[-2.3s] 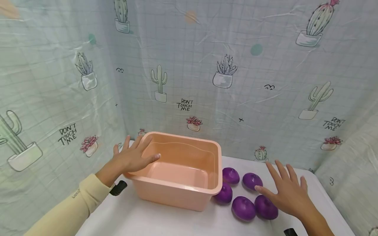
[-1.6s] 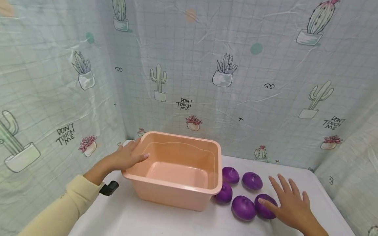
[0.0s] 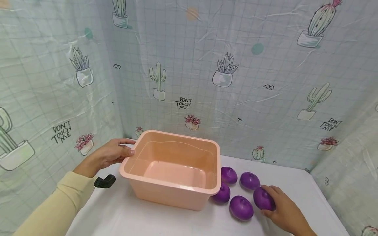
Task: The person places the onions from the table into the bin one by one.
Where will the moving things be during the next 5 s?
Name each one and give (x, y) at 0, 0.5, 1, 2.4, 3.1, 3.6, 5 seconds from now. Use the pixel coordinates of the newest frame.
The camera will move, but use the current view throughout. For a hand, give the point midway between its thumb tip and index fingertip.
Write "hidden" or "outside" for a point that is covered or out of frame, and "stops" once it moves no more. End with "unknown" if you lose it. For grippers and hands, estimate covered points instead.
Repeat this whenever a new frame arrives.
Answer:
purple onion: (264, 199) (263, 189) (256, 177) (229, 160) (210, 153) (194, 150) (163, 152)
right hand: (260, 201) (258, 190) (252, 178) (226, 161) (205, 155) (190, 153) (158, 154)

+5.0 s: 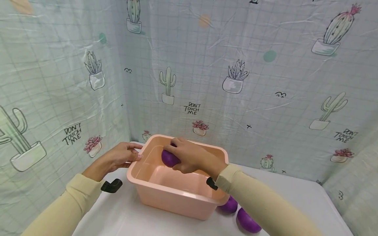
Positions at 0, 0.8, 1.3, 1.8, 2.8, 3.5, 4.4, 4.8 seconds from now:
purple onion: (171, 157) (166, 159) (163, 165) (162, 168) (166, 174) stops
right hand: (166, 159) (162, 162) (161, 167) (160, 170) (175, 151) (221, 159) (245, 206) (244, 217)

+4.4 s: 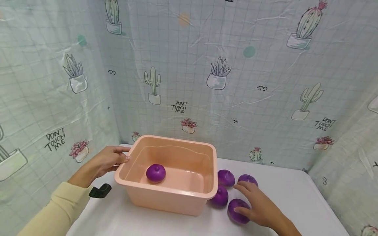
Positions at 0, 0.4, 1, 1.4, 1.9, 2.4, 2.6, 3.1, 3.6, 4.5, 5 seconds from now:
purple onion: (239, 211) (239, 211) (240, 212) (241, 208) (243, 199) (241, 192) (236, 187) (225, 179) (211, 173) (181, 164) (166, 160)
right hand: (233, 198) (233, 209) (235, 214) (236, 212) (239, 204) (238, 197) (233, 193) (222, 186) (210, 178) (178, 169) (164, 165)

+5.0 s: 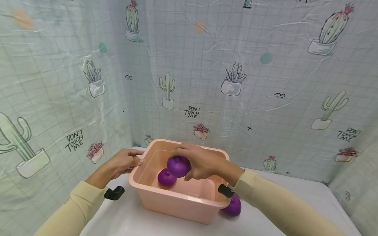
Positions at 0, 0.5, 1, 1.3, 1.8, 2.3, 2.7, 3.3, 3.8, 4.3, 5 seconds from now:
purple onion: (178, 166) (168, 172) (163, 177) (162, 180) (160, 185) (158, 187) (164, 188) stops
right hand: (176, 171) (166, 175) (161, 181) (160, 185) (155, 191) (151, 192) (157, 183) (210, 156) (253, 173) (258, 194) (261, 191)

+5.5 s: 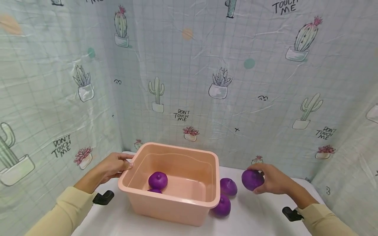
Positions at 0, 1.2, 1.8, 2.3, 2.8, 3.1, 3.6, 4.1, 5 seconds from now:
purple onion: (252, 180) (221, 162) (193, 162) (179, 161) (173, 162) (174, 165) (172, 171) (172, 175) (178, 182)
right hand: (249, 182) (218, 166) (190, 166) (177, 163) (171, 165) (172, 170) (171, 175) (172, 180) (203, 153)

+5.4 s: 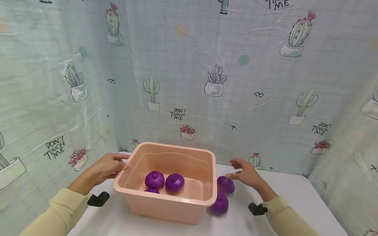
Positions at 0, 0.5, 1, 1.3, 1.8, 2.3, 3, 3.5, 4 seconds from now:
purple onion: (226, 185) (225, 184) (225, 183) (226, 183) (230, 180) (232, 174) (214, 174) (199, 170) (188, 166)
right hand: (226, 170) (223, 184) (223, 183) (225, 183) (229, 181) (231, 175) (215, 176) (198, 170) (186, 168)

